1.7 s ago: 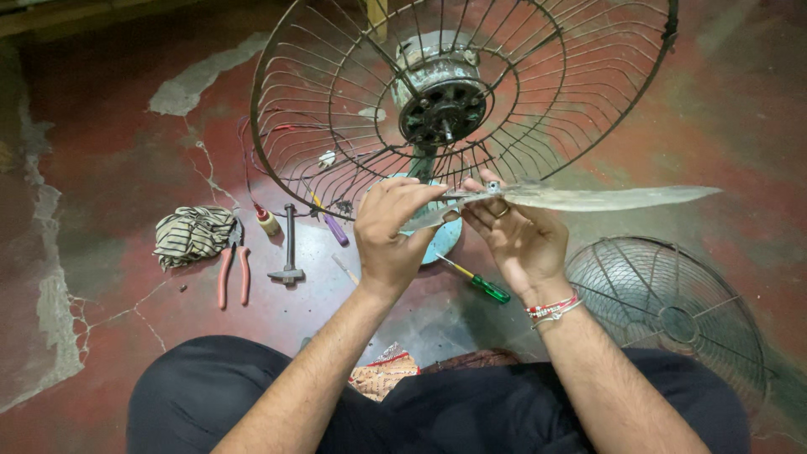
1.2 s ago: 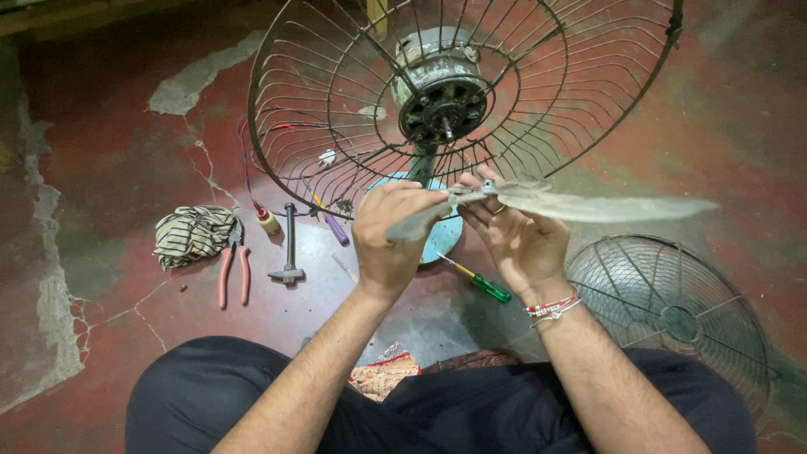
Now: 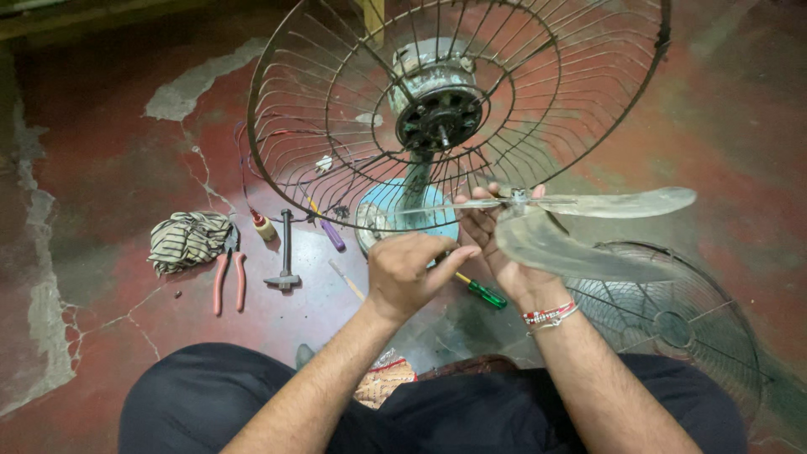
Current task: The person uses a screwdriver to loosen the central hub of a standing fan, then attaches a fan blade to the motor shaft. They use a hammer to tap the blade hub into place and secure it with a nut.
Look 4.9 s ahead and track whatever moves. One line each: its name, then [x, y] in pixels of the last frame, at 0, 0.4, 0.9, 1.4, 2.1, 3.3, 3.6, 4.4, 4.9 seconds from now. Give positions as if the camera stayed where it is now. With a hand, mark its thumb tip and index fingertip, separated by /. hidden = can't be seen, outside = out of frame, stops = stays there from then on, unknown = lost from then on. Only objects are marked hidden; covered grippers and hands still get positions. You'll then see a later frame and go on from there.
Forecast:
metal four-wing fan blade: [518, 204] [518, 203] [500, 205] [467, 175] [450, 162] [444, 163] [442, 166] [443, 160] [447, 157]
left hand: [471, 246]/[450, 246] [447, 224]/[431, 188] [441, 218]/[447, 203] [420, 189]/[416, 179] [432, 189]/[410, 161] [440, 174]/[402, 124] [439, 173]/[407, 132] [442, 169]/[392, 114] [442, 168]/[397, 115]
right hand: [548, 186]/[494, 188] [524, 193]/[480, 196] [499, 203]/[459, 209] [479, 195]/[493, 165] [464, 167]/[469, 165] [456, 168]/[459, 167] [456, 171]/[459, 168] [447, 165]/[481, 132] [447, 161]/[492, 111]

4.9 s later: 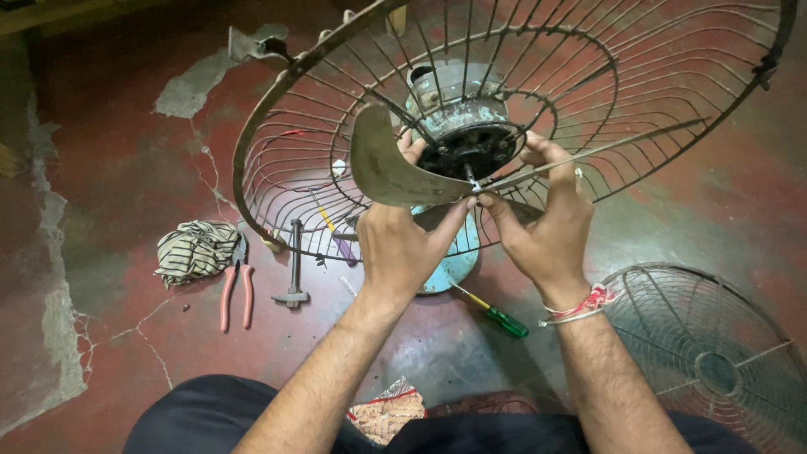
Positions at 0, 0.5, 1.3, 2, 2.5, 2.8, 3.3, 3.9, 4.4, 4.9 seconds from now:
metal four-wing fan blade: [477, 192] [473, 187] [465, 187] [459, 200] [463, 204] [468, 203] [462, 212] stops
small metal hammer: [295, 269] [295, 269] [295, 269] [295, 269] [295, 269] [295, 269] [295, 269] [299, 239] [297, 246] [308, 259]
standing fan with wire cage and blue base: [464, 134] [462, 134] [457, 136] [453, 143] [456, 148] [468, 147] [434, 233] stops
left hand: [470, 203]/[419, 142] [465, 199]/[416, 141] [456, 201]/[408, 140] [448, 209]/[406, 155] [452, 211]/[418, 180] [451, 213]/[414, 193] [327, 233]/[317, 239] [302, 274]/[296, 264] [310, 284]/[296, 270] [301, 284]/[287, 270]
right hand: [476, 193]/[536, 139] [477, 191]/[527, 130] [470, 188]/[521, 132] [470, 202]/[518, 144] [474, 199]/[523, 142] [476, 204]/[527, 142] [437, 297]/[447, 276] [389, 355]/[367, 315] [383, 343]/[374, 294] [384, 344]/[373, 298]

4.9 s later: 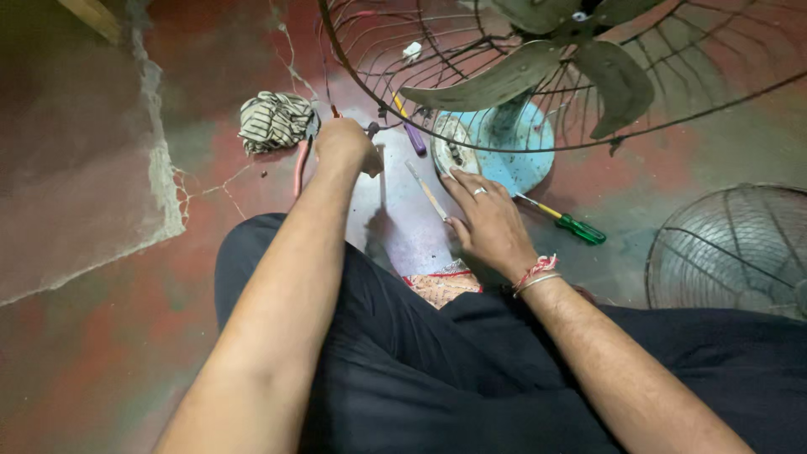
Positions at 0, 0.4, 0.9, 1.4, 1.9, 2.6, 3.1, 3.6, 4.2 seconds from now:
metal four-wing fan blade: [575, 33] [575, 33] [576, 31] [572, 24] [559, 15] [559, 8] [561, 6] [564, 9] [567, 16]
small metal hammer: [376, 148] [427, 205] [541, 143] [562, 103] [549, 104] [550, 101] [561, 103] stops
standing fan with wire cage and blue base: [549, 63] [549, 63] [549, 63] outside outside stops
left hand: [368, 171]/[355, 158] [444, 185]/[419, 201] [491, 57]/[472, 64] [534, 55]/outside [523, 47]/outside [524, 54]/outside [530, 52]/outside [531, 54]/outside [533, 64]/outside
right hand: [450, 223]/[445, 175] [439, 229]/[451, 180] [541, 156]/[557, 151] [571, 107]/[572, 104] [563, 105]/[565, 104] [563, 105]/[569, 102] [575, 103]/[570, 103] [574, 100]/[571, 101] [572, 95]/[573, 95]

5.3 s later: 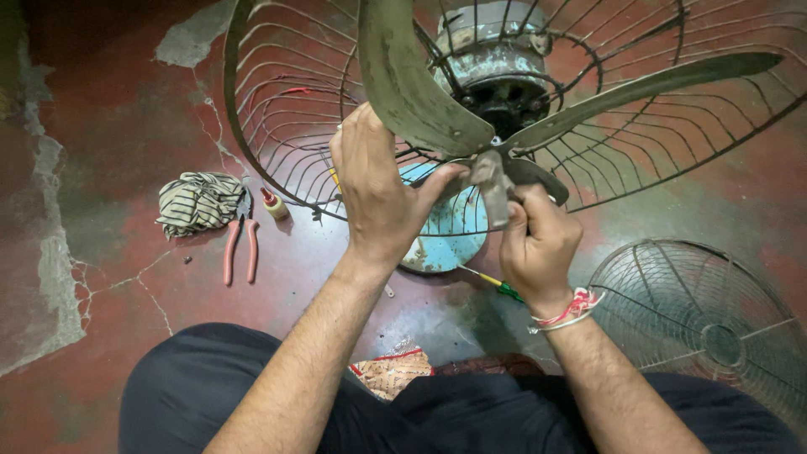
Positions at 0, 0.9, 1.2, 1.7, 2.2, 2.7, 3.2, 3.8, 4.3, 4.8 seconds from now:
small metal hammer: [494, 189] [494, 187] [494, 195] [493, 211] [509, 206] [498, 194] [504, 200] [501, 202] [502, 208] [503, 209]
right hand: [511, 197]/[511, 202] [507, 196]/[505, 203] [512, 202]/[508, 199] [502, 214]/[507, 215] [513, 213]/[509, 203] [497, 204]/[498, 205] [502, 204]/[502, 197] [496, 209]/[498, 199] stops

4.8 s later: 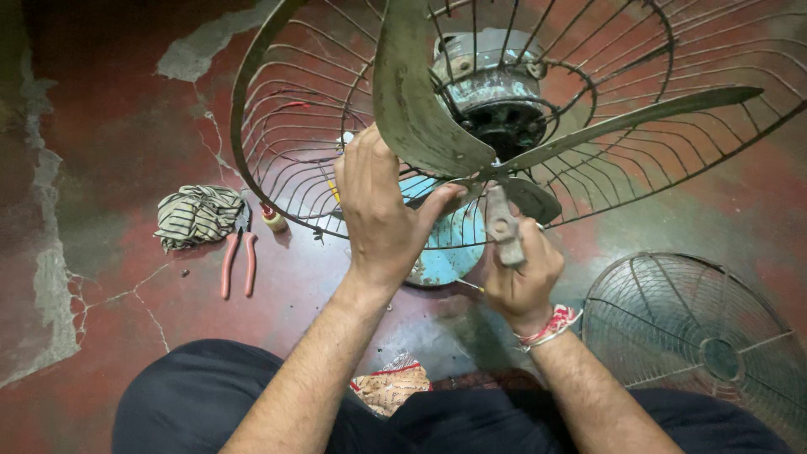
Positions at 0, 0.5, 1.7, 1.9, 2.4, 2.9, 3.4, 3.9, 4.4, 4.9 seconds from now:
small metal hammer: [504, 227] [510, 209] [498, 211] [484, 222] [499, 222] [514, 228] [512, 238] [503, 206] [508, 215] [502, 204]
right hand: [497, 231]/[503, 215] [501, 219]/[503, 221] [498, 220]/[498, 212] [492, 238]/[480, 229] [509, 232]/[510, 207] [521, 225]/[516, 220] [515, 234]/[505, 224] [510, 218]/[505, 212] [513, 221]/[507, 214] [508, 210]/[505, 213]

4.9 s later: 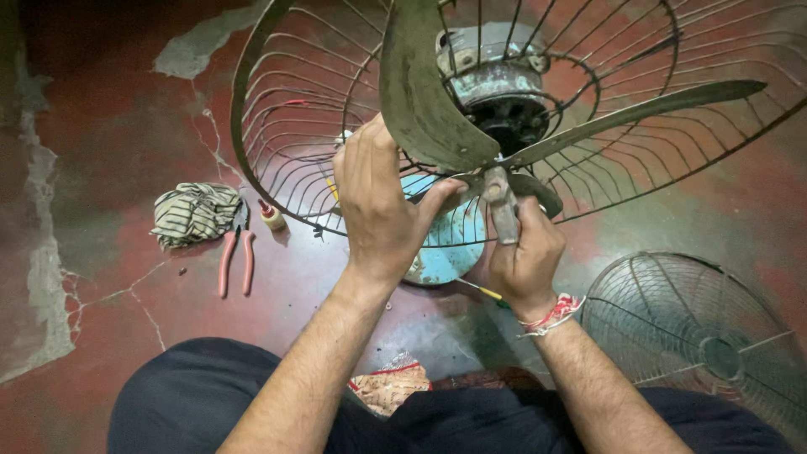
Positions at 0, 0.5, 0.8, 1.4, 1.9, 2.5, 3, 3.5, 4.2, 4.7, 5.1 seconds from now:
small metal hammer: [501, 204] [506, 238] [508, 213] [506, 236] [505, 205] [503, 224] [523, 264] [507, 210] [477, 250] [456, 273] [462, 301]
left hand: [462, 190]/[405, 119] [462, 188]/[403, 115] [460, 189]/[402, 119] [461, 185]/[401, 113] [462, 189]/[405, 118] [461, 185]/[403, 113] [461, 184]/[402, 115] [459, 187]/[400, 117] [462, 187]/[402, 121] [427, 210]/[403, 200] [398, 299]/[394, 278]
right hand: [507, 210]/[504, 213] [512, 232]/[505, 224] [510, 219]/[503, 212] [509, 226]/[503, 222] [513, 217]/[507, 213] [505, 224]/[502, 212] [515, 231]/[511, 220] [511, 215]/[509, 213] [475, 247]/[483, 250] [458, 274]/[464, 265] [458, 302]/[469, 292]

